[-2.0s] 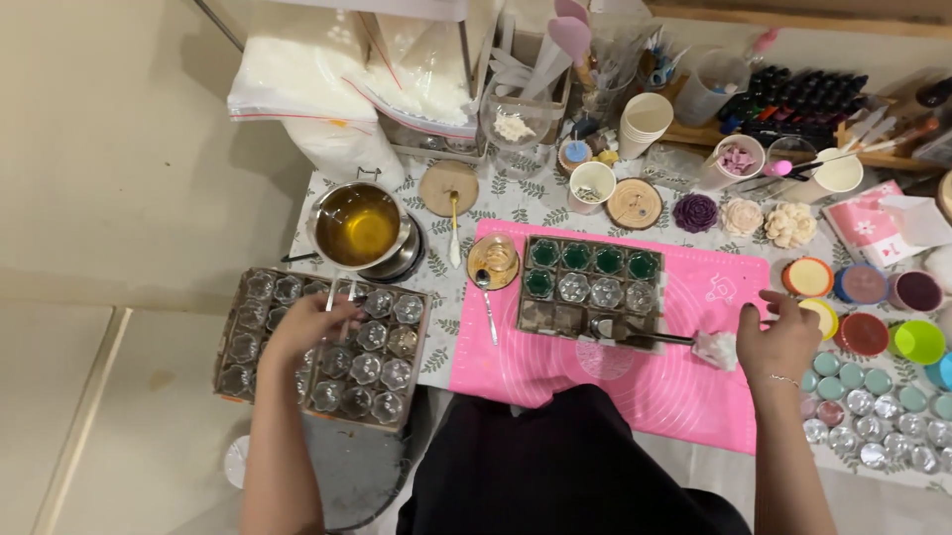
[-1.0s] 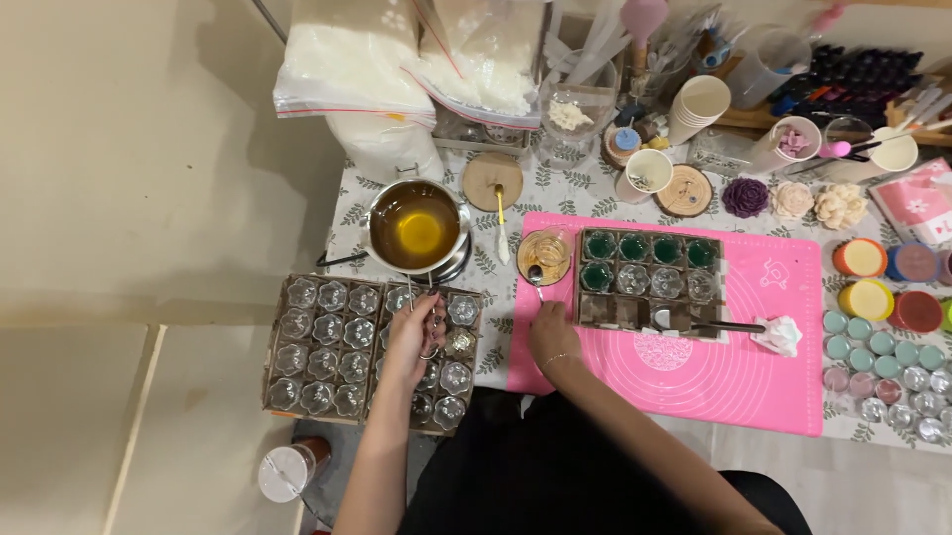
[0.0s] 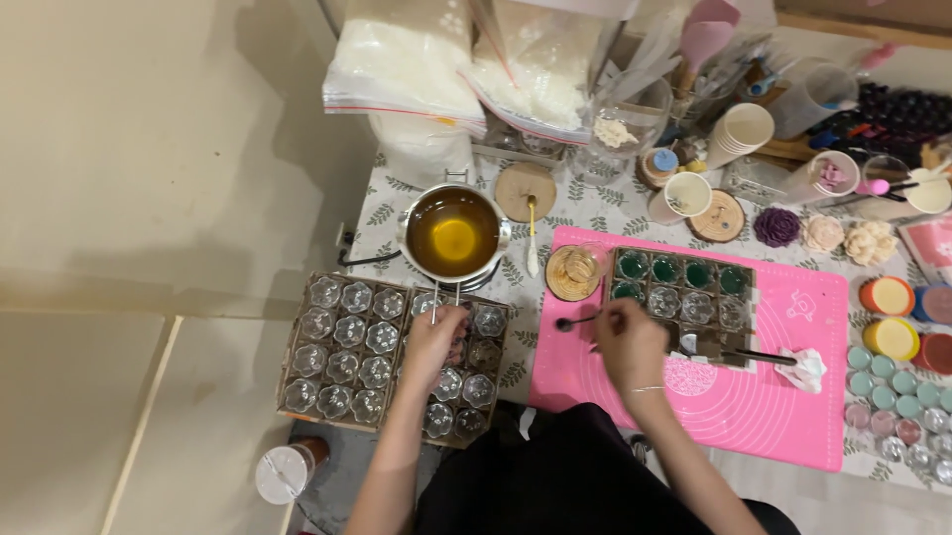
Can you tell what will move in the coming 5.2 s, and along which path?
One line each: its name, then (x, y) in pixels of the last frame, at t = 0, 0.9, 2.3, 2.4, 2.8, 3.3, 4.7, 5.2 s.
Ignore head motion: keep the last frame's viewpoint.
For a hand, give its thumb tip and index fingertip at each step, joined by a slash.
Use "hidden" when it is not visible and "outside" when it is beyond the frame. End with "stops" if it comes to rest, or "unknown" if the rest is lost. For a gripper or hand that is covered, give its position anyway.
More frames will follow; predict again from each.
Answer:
steel melting pot with wire handle: (452, 235) (463, 242) (549, 253) (551, 251) (553, 249) (551, 249) stops
small silver spoon: (586, 320) (610, 252) (704, 308) (704, 308) (710, 314) (710, 316) (703, 318) (697, 318)
left hand: (461, 309)/(463, 320) (472, 318)/(473, 334) (550, 332)/(549, 348) (551, 332)/(550, 348) (552, 331)/(547, 350) stops
right hand: (602, 311)/(606, 310) (663, 216)/(640, 222) (758, 308)/(733, 310) (756, 309)/(731, 311) (760, 315)/(734, 316) (762, 319)/(737, 320) (756, 316)/(729, 318) (747, 319)/(722, 321)

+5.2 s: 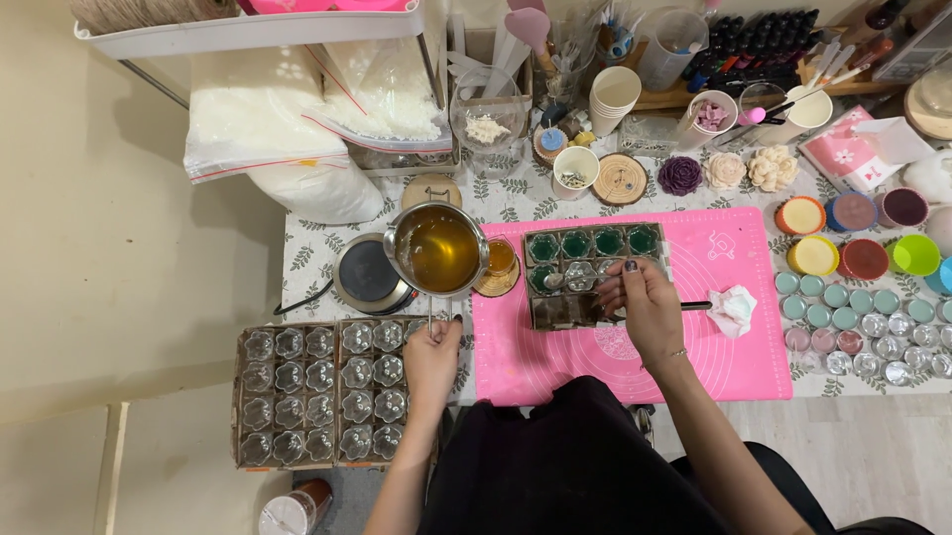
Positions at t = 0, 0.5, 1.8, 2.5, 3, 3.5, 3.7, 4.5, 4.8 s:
steel melting pot with wire handle: (436, 250) (432, 252) (427, 252) (427, 254) (432, 252) (414, 266) (407, 272) (367, 284) (350, 273)
small silver spoon: (589, 276) (546, 261) (512, 305) (503, 311) stops
crumpled white tissue: (730, 311) (730, 311) (730, 311) (727, 297) (711, 241) (492, 263) (473, 271) (437, 294) (446, 310)
left hand: (454, 325)/(456, 345) (454, 325)/(454, 349) (448, 325)/(452, 340) (449, 331)/(451, 345) (455, 329)/(459, 345) (442, 348)/(445, 364) (436, 353)/(443, 363) (414, 358)/(413, 381) (397, 345)/(397, 367)
right hand: (631, 266)/(612, 274) (581, 263)/(563, 262) (526, 328)/(511, 309) (744, 299)/(760, 290) (708, 252)/(730, 238) (507, 244)/(491, 244) (488, 256)/(469, 257) (444, 272)/(438, 278) (456, 290)/(446, 295)

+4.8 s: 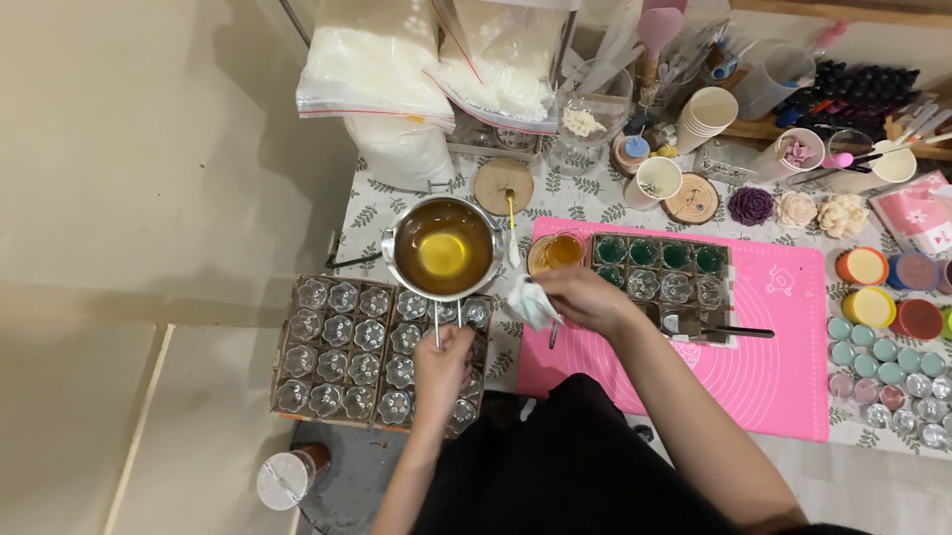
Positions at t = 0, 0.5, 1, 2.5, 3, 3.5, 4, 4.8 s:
crumpled white tissue: (531, 303) (611, 333) (592, 331) (926, 400) (795, 358) (800, 347) stops
left hand: (471, 329)/(468, 350) (446, 310)/(445, 325) (426, 318)/(380, 287) (904, 399)/(888, 394) (902, 434)/(885, 402) (639, 337)/(623, 328) (635, 291)/(616, 250) (711, 258)/(685, 223)
right hand: (533, 286)/(520, 290) (627, 318)/(609, 306) (611, 314)/(593, 298) (929, 414)/(910, 383) (804, 360)/(799, 341) (815, 364)/(849, 319) (869, 275)/(847, 275) (792, 365)/(789, 343)

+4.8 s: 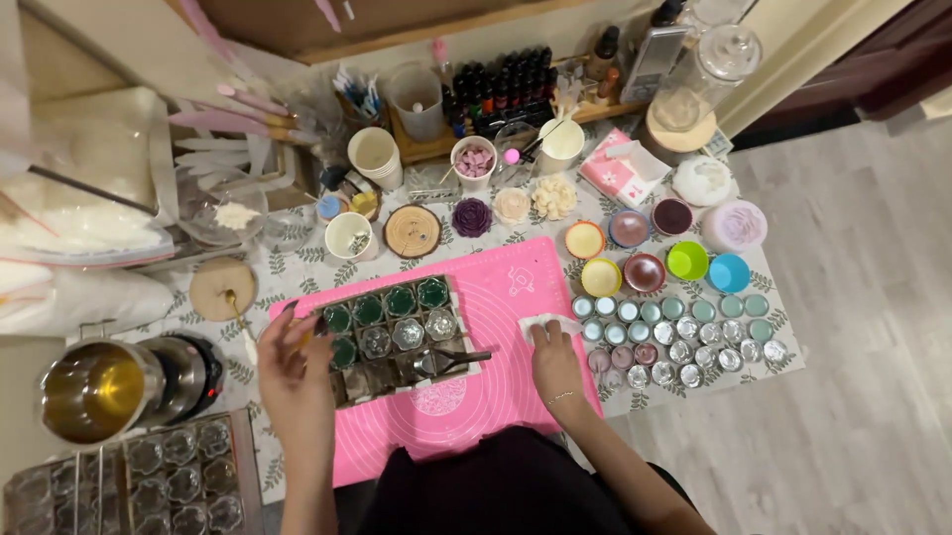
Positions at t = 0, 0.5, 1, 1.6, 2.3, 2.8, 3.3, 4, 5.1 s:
crumpled white tissue: (544, 325) (482, 277) (470, 286) (472, 282) (472, 281) (467, 277) (467, 286) (471, 280) (471, 280)
left hand: (324, 339)/(291, 312) (433, 303)/(425, 277) (453, 264)/(453, 254) (446, 276)/(454, 264) (439, 274)/(459, 268) (447, 275)/(455, 261) (444, 279)/(463, 260) (392, 296)/(348, 249) (378, 251)/(333, 208)
right hand: (542, 352)/(534, 330) (500, 304)/(488, 295) (484, 290)/(473, 262) (490, 289)/(480, 266) (484, 284)/(476, 275) (479, 284)/(465, 269) (482, 280)/(464, 278) (530, 320)/(526, 303) (471, 124)/(480, 109)

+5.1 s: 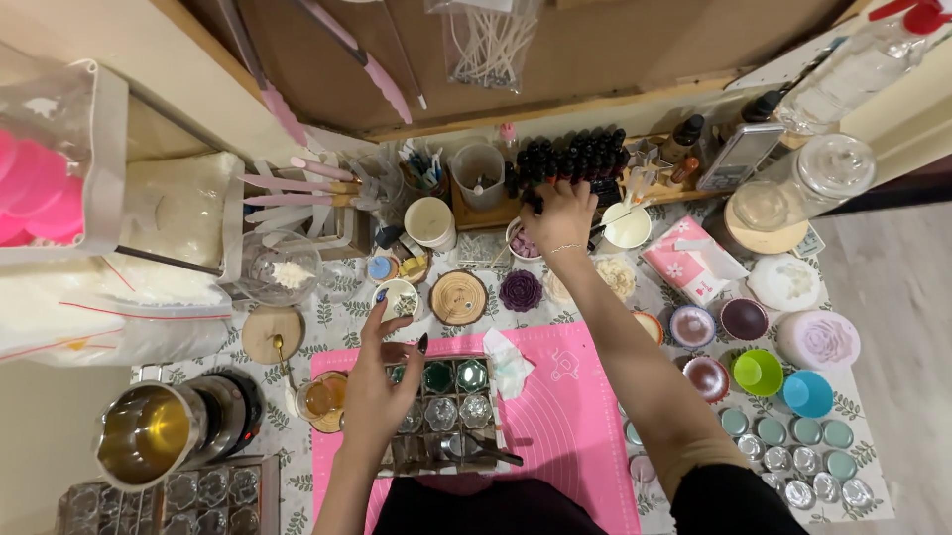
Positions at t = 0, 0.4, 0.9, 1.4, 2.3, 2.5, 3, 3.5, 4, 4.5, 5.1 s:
left hand: (415, 351)/(378, 303) (429, 344)/(395, 289) (434, 340)/(402, 288) (439, 334)/(410, 284) (429, 328)/(399, 279) (432, 328)/(402, 279) (443, 330)/(416, 278) (464, 338)/(440, 284) (442, 332)/(417, 282) (384, 340)/(348, 299) (347, 364)/(306, 330)
right hand: (527, 209)/(539, 194) (522, 208)/(532, 193) (610, 172)/(604, 165) (525, 195)/(533, 183) (576, 157)/(566, 150) (576, 158)/(565, 149) (571, 167)/(546, 146) (524, 176)/(526, 162) (508, 176)/(509, 165) (516, 169)/(512, 162) (512, 179)/(509, 165)

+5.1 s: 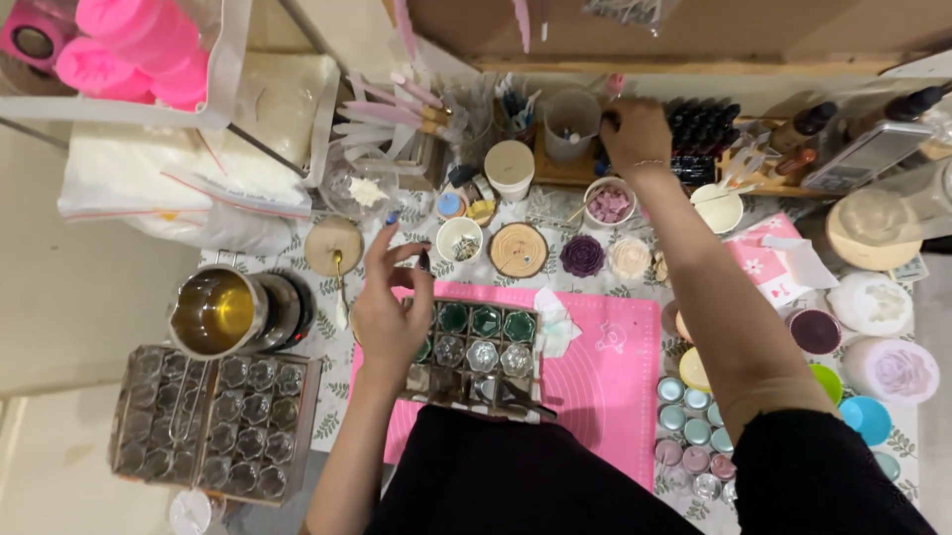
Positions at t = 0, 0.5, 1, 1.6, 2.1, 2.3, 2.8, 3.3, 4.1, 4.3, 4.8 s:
small dark purple dye bottle: (610, 120) (625, 202) (523, 378) (504, 403) (451, 447) (431, 450) (398, 500) (348, 486) (328, 414) (330, 376) (317, 365)
left hand: (420, 271)/(390, 227) (371, 293)/(355, 262) (436, 326)/(525, 325) (417, 342)/(510, 340) (379, 361)/(467, 363) (346, 365)/(430, 366) (267, 388)/(346, 398) (261, 380)/(342, 390) (298, 370)/(357, 384) (329, 360)/(369, 353) (307, 374)/(335, 336)
right hand: (607, 125)/(607, 109) (661, 196)/(654, 178) (549, 372)/(537, 361) (540, 393)/(530, 382) (478, 452)/(475, 432) (455, 448)/(448, 430) (407, 477)/(399, 473) (346, 462)/(339, 455) (352, 416)/(352, 399) (340, 383)/(351, 347) (342, 387)/(334, 378)

